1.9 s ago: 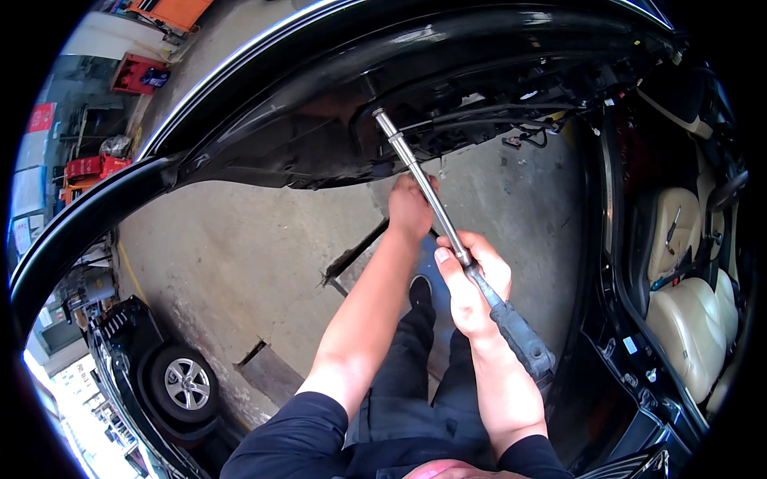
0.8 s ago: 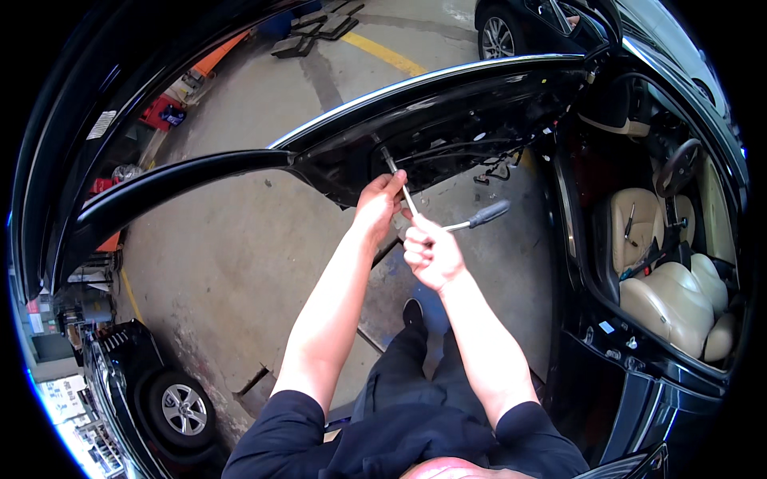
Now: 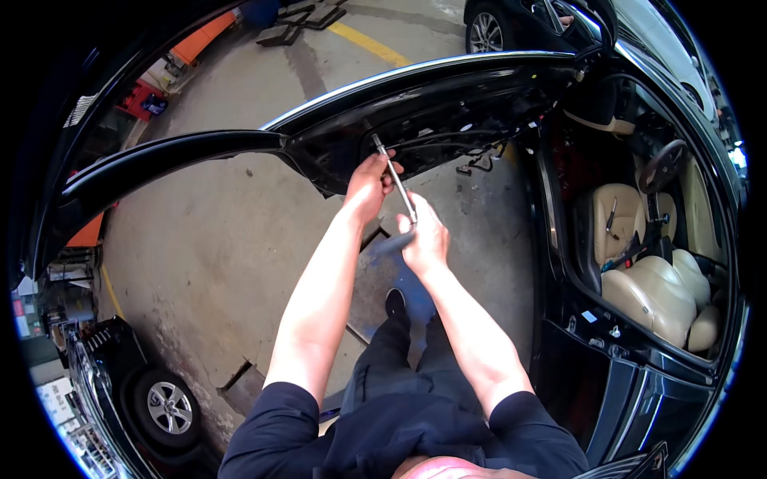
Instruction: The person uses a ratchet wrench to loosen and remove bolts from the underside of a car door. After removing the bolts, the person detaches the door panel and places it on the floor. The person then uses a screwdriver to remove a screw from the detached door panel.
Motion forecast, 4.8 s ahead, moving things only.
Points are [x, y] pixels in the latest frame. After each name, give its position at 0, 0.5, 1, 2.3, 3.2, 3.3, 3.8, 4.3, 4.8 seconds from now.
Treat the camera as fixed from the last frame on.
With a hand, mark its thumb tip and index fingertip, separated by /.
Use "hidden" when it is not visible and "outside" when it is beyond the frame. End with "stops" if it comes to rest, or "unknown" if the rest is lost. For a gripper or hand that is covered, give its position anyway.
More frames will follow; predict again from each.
ratchet wrench with long chrome extension and grey grip: [407, 206] [400, 203] [411, 205] [409, 201] [412, 205] [417, 198] [411, 202] [488, 179] [485, 164]
left hand: [383, 151]/[395, 156] [383, 148]/[393, 152] [380, 146]/[390, 150] [386, 148]/[393, 152] [383, 148]/[394, 149] [385, 148]/[394, 150] [370, 141]/[379, 140] [371, 139]/[377, 141] [364, 141]/[368, 146]
right hand: [396, 217]/[394, 204] [394, 217]/[389, 215] [396, 223]/[403, 213] [395, 221]/[401, 210] [409, 206]/[395, 206] [408, 211]/[412, 195] [412, 210]/[408, 199] [484, 188]/[485, 177] [483, 169]/[481, 161]

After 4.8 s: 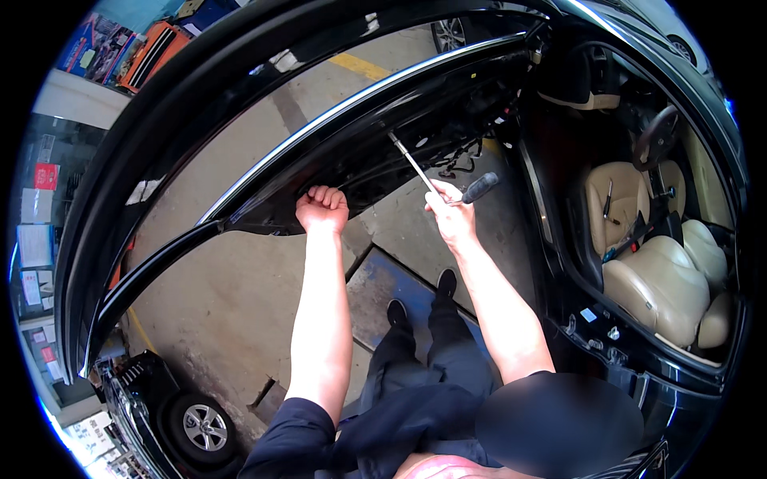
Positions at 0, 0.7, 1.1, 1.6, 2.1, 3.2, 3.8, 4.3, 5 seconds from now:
left hand: [310, 189]/[312, 193] [350, 284]/[355, 279] [402, 230]/[398, 234] [381, 205]/[389, 211] [391, 219]/[399, 221] [443, 179]/[446, 190] [444, 172]/[448, 183] [438, 168]/[443, 180] [418, 154]/[426, 163]
right hand: [427, 196]/[428, 185] [433, 190]/[423, 187] [427, 197]/[430, 174] [432, 193]/[414, 190] [431, 195]/[422, 189] [411, 249]/[410, 231] [409, 270]/[404, 239] [442, 254]/[420, 232] [468, 234]/[459, 212]

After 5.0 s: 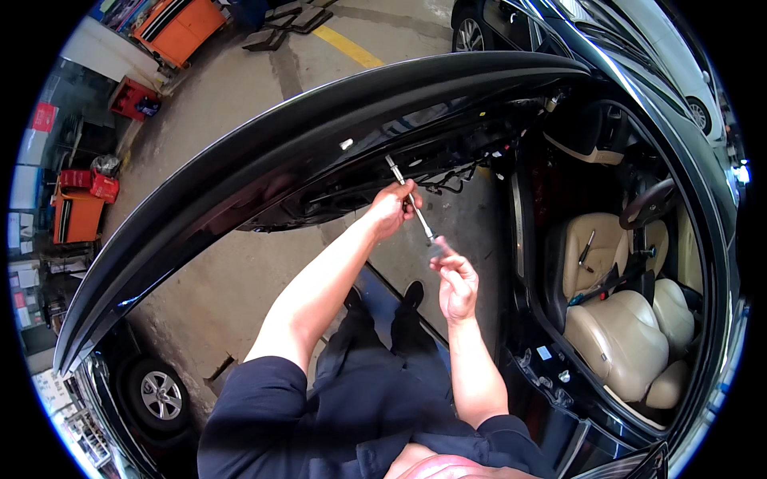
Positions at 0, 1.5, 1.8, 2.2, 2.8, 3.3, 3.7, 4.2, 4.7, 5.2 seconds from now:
ratchet wrench with long chrome extension and grey grip: [418, 213] [485, 349] [475, 351] [456, 316] [563, 292] [586, 270] stops
black car door with exposed inner panel: [378, 162] [378, 162] [378, 162] [378, 162] [378, 162] [378, 162] [378, 162] [378, 162] [423, 153] [409, 168]
left hand: [409, 179]/[415, 190] [468, 235]/[467, 243] [516, 215]/[515, 216] [533, 204]/[536, 204] [490, 216]/[482, 214] [358, 289]/[353, 292] [371, 329]/[366, 323] [334, 391]/[333, 393] [372, 372]/[372, 373] [374, 368]/[372, 368]
right hand: [440, 270]/[436, 247] [481, 352]/[482, 350] [470, 353]/[471, 353] [448, 319]/[449, 319] [564, 298]/[564, 297] [574, 275]/[566, 274] [484, 260]/[477, 257] [513, 132]/[490, 133] [502, 146]/[496, 140] [492, 154]/[485, 151]

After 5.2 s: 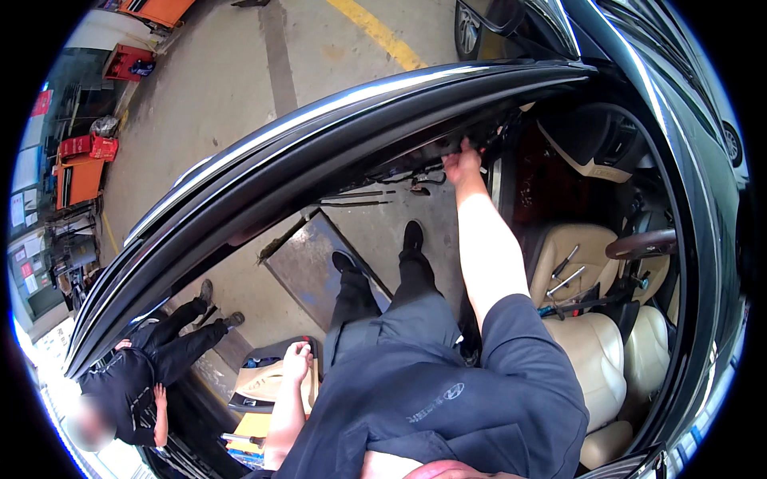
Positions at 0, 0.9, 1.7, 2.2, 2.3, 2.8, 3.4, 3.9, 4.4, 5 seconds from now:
black car door with exposed inner panel: [342, 162] [332, 164] [322, 170] [327, 159] [328, 157] [318, 168] [418, 61] stops
left hand: [308, 346]/[308, 344] [310, 344]/[310, 342] [318, 328]/[316, 330] [309, 329]/[308, 333] [307, 328]/[306, 332] [306, 320]/[304, 324] [284, 271]/[283, 273] [312, 234]/[316, 232] [536, 257]/[546, 257] [569, 259]/[573, 257]
right hand: [467, 140]/[459, 135] [471, 181]/[463, 171] [455, 182]/[456, 177] [454, 185]/[456, 183] [453, 184]/[456, 182] [449, 157]/[445, 151] [416, 316]/[417, 311] [368, 348]/[373, 344] [346, 347]/[347, 343] [486, 305]/[489, 302]

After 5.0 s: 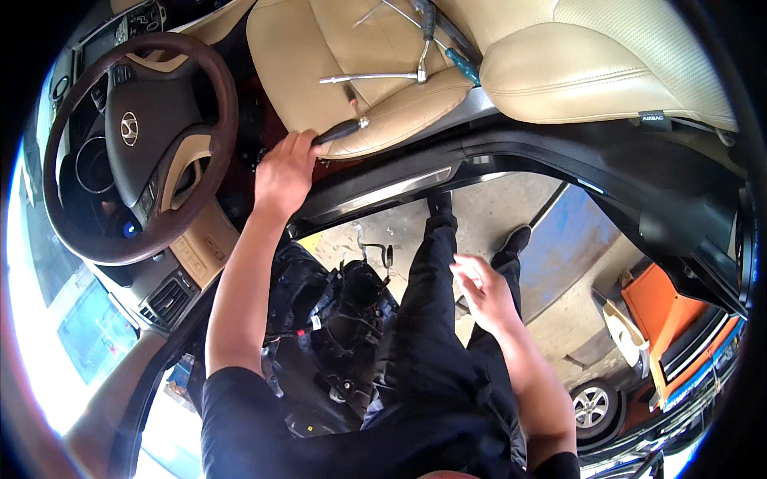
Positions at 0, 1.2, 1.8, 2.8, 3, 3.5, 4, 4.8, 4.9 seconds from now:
black-handled screwdriver with small ratchet attached: [336, 132] [526, 357] [577, 424] [630, 434] [625, 438] [539, 465] [470, 456] [450, 440] [451, 440]
left hand: [318, 149]/[312, 137] [398, 189]/[406, 160] [621, 388]/[626, 384] [659, 419]/[659, 417] [624, 436]/[627, 431] [518, 466]/[520, 464] [453, 454]/[454, 449] [438, 434]/[442, 433] [438, 436]/[442, 434]
right hand: [462, 277]/[461, 258] [528, 364]/[521, 364] [574, 427]/[566, 426] [626, 438]/[627, 433] [627, 440]/[626, 436] [545, 469]/[542, 464] [472, 462]/[472, 456] [449, 447]/[451, 442] [450, 445]/[451, 440]

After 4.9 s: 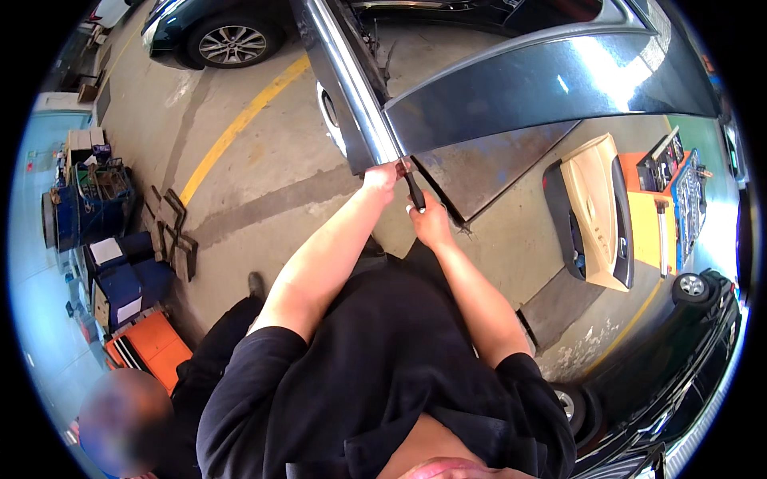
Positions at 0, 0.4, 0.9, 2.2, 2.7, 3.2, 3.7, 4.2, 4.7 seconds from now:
left hand: [396, 154]/[403, 154] [393, 177]/[401, 185] [398, 186]/[403, 196] [403, 178]/[405, 177] [413, 171]/[411, 169] stops
right hand: [410, 207]/[414, 197] [410, 202]/[405, 199] [403, 200]/[401, 197] [405, 198]/[422, 167] [399, 207]/[397, 211] [402, 206]/[402, 205] [414, 198]/[418, 195] [400, 206]/[399, 210] [410, 207]/[417, 205]

